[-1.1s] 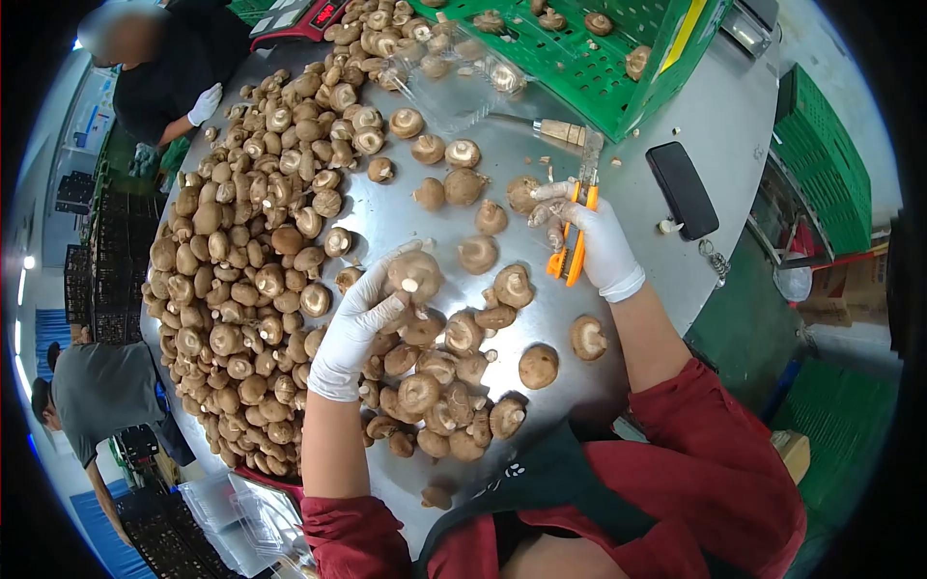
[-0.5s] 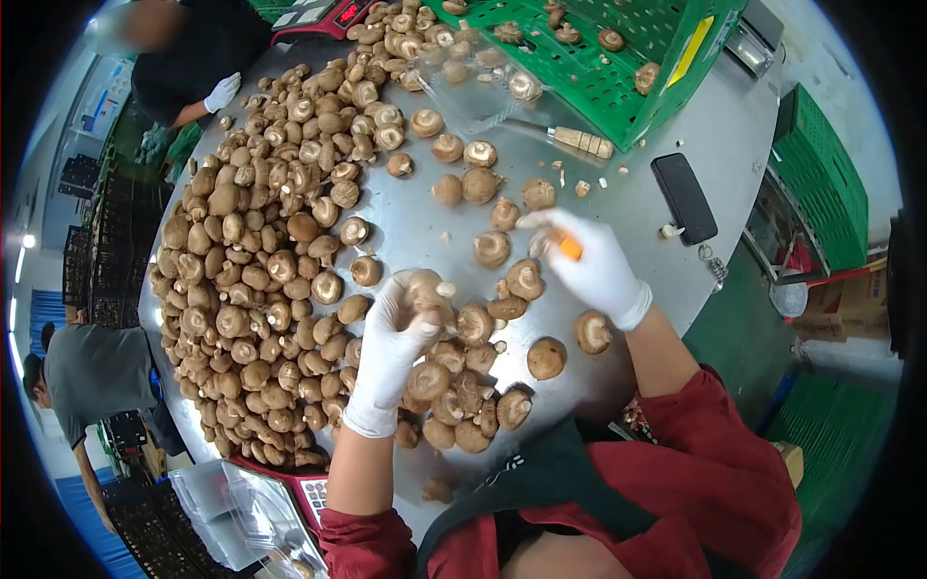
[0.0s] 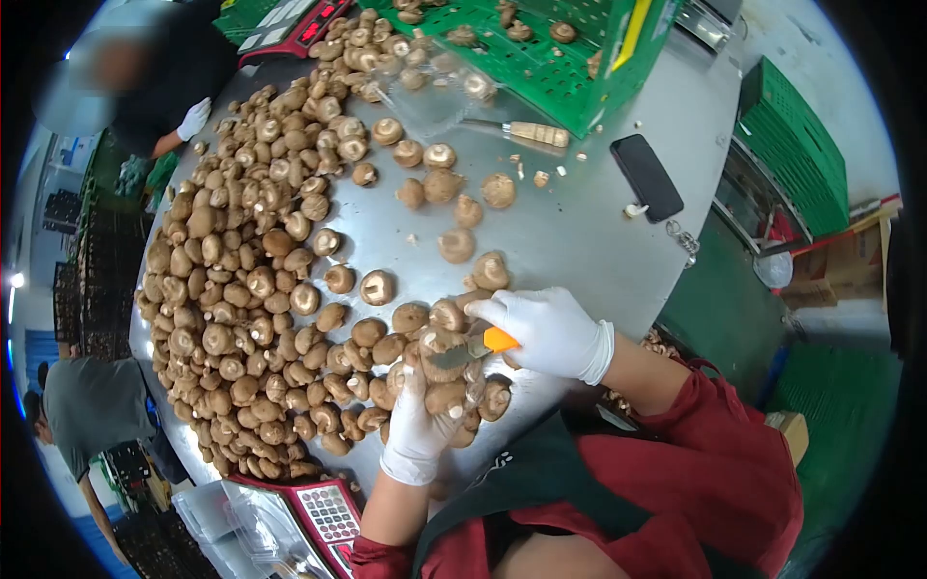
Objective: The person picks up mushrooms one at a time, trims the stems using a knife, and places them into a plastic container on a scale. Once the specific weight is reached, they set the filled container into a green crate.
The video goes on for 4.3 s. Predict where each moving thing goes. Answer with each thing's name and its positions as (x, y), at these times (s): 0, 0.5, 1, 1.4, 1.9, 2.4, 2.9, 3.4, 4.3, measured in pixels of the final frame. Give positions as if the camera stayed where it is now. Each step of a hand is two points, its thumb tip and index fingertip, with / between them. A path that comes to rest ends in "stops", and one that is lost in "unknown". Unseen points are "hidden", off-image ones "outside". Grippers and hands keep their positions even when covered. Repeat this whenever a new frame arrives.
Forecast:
orange utility knife: (490, 342) (547, 256) (497, 268) (496, 310) (508, 182) (554, 232) (504, 318) (515, 291) (401, 467)
brown shiitake mushroom: (443, 352) (511, 426) (443, 346) (440, 365) hidden hidden hidden hidden hidden
brown shiitake mushroom: (490, 271) (490, 271) (478, 300) (458, 331) hidden hidden hidden hidden hidden
shiitake mushroom with cracked cap: hidden hidden hidden hidden hidden (507, 222) (446, 335) (412, 404) (303, 560)
left hand: (401, 359)/(447, 340) (492, 437)/(521, 407) (474, 340)/(445, 282) (473, 357)/(442, 314) (489, 365)/(489, 326) (503, 342)/(472, 301) (444, 352)/(442, 305) (402, 417)/(409, 381) (309, 573)/(281, 551)
right hand: (501, 339)/(477, 309) (541, 270)/(529, 235) (471, 289)/(484, 289) (462, 342)/(471, 320) (498, 199)/(488, 170) (530, 210)/(499, 209) (469, 361)/(452, 321) (484, 305)/(471, 280) (390, 486)/(369, 472)

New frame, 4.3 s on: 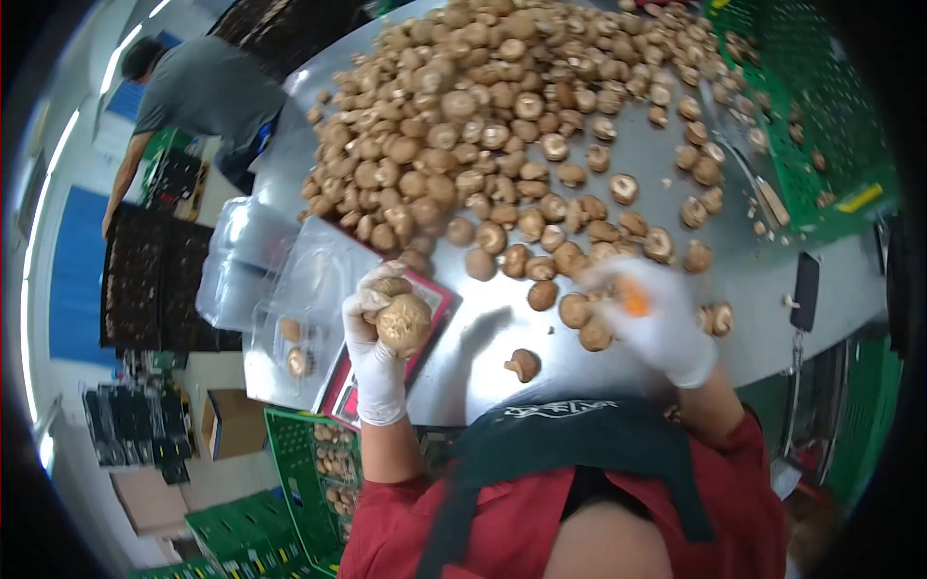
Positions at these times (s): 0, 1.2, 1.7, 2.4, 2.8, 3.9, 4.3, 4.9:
orange utility knife: (630, 297) (547, 303) (781, 306) (710, 282) (660, 237) (728, 286) (707, 302) (719, 299)
shiitake mushroom with cracked cap: (403, 321) (441, 331) (266, 334) (272, 343) hidden hidden hidden hidden
large shiitake mushroom with white stem: hidden hidden (631, 256) (631, 256) (621, 241) (639, 278) (607, 289) (608, 347)
left hand: (400, 339)/(379, 297) (444, 337)/(430, 309) (257, 332)/(246, 317) (248, 332)/(247, 312) (276, 327)/(256, 300) (640, 310)/(632, 247) (581, 292)/(609, 270) (610, 376)/(622, 323)
right hand: (598, 308)/(591, 283) (538, 312)/(536, 290) (766, 301)/(767, 300) (701, 287)/(706, 267) (637, 240)/(632, 230) (717, 286)/(725, 266) (693, 304)/(700, 277) (719, 301)/(721, 292)

